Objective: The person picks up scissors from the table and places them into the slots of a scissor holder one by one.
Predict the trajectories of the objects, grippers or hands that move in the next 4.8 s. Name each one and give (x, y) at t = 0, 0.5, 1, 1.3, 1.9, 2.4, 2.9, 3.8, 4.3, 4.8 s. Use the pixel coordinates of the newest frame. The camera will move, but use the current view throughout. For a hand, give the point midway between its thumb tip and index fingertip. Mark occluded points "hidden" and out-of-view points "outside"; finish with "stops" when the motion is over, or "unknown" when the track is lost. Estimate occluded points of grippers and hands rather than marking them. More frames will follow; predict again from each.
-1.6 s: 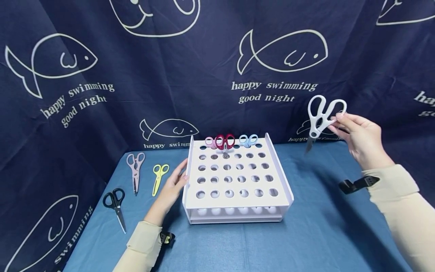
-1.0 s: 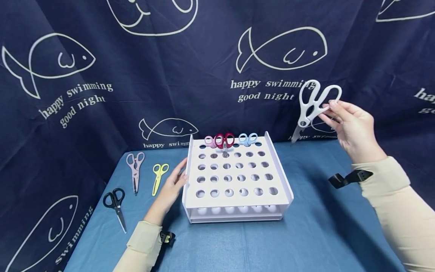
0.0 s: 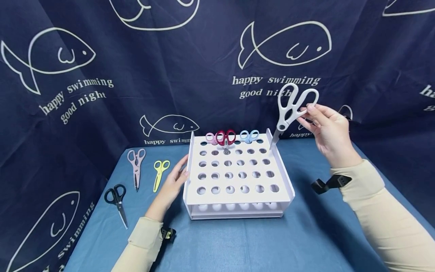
large white scissors: (288, 116) (281, 125) (277, 132) (274, 135) (272, 138) (271, 142) (269, 144) stops
right hand: (312, 106) (303, 114) (297, 121) (294, 124) (289, 131) (289, 136) (287, 138) stops

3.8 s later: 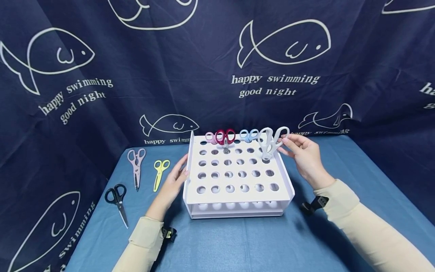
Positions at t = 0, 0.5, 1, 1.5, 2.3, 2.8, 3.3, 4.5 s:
right hand: (288, 138) (287, 140) (288, 140) (290, 142) (290, 147) (291, 153) (289, 157) (285, 160)

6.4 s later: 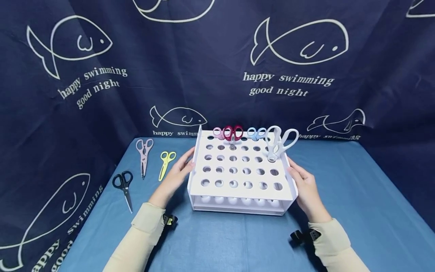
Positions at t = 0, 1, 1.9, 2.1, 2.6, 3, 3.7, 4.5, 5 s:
left hand: (199, 155) (197, 157) (177, 154) (174, 156) (172, 159) (171, 159) (168, 158) (160, 155) (159, 152)

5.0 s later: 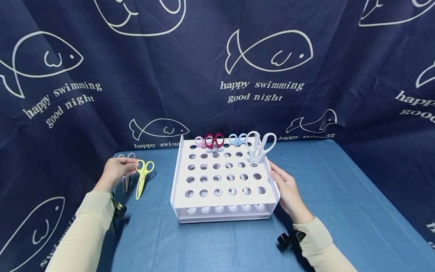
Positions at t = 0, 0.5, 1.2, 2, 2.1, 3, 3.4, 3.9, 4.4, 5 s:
yellow scissors: (143, 175) (141, 163) (142, 150) (153, 131) (156, 131) (176, 138) (182, 143) (186, 148) (187, 153) (189, 156)
left hand: (141, 164) (137, 153) (136, 141) (142, 122) (145, 122) (167, 131) (174, 136) (178, 141) (179, 146) (180, 148)

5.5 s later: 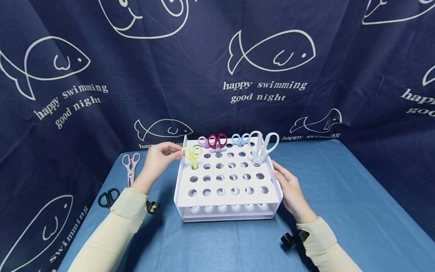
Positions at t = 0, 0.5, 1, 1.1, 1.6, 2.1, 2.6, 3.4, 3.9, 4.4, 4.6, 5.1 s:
left hand: (186, 151) (187, 155) (188, 157) (188, 157) (189, 157) (190, 157) (190, 157) (188, 156) (178, 151) (172, 149) (168, 152) (147, 153)

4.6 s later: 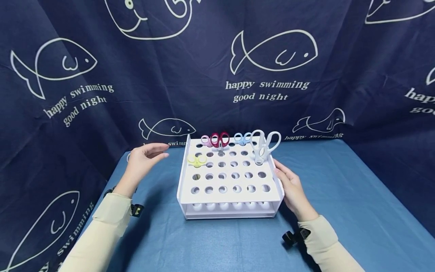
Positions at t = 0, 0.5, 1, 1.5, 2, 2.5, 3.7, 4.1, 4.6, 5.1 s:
left hand: (171, 150) (151, 151) (135, 156) (125, 165) (123, 173) (122, 177) (118, 187) (117, 192) stops

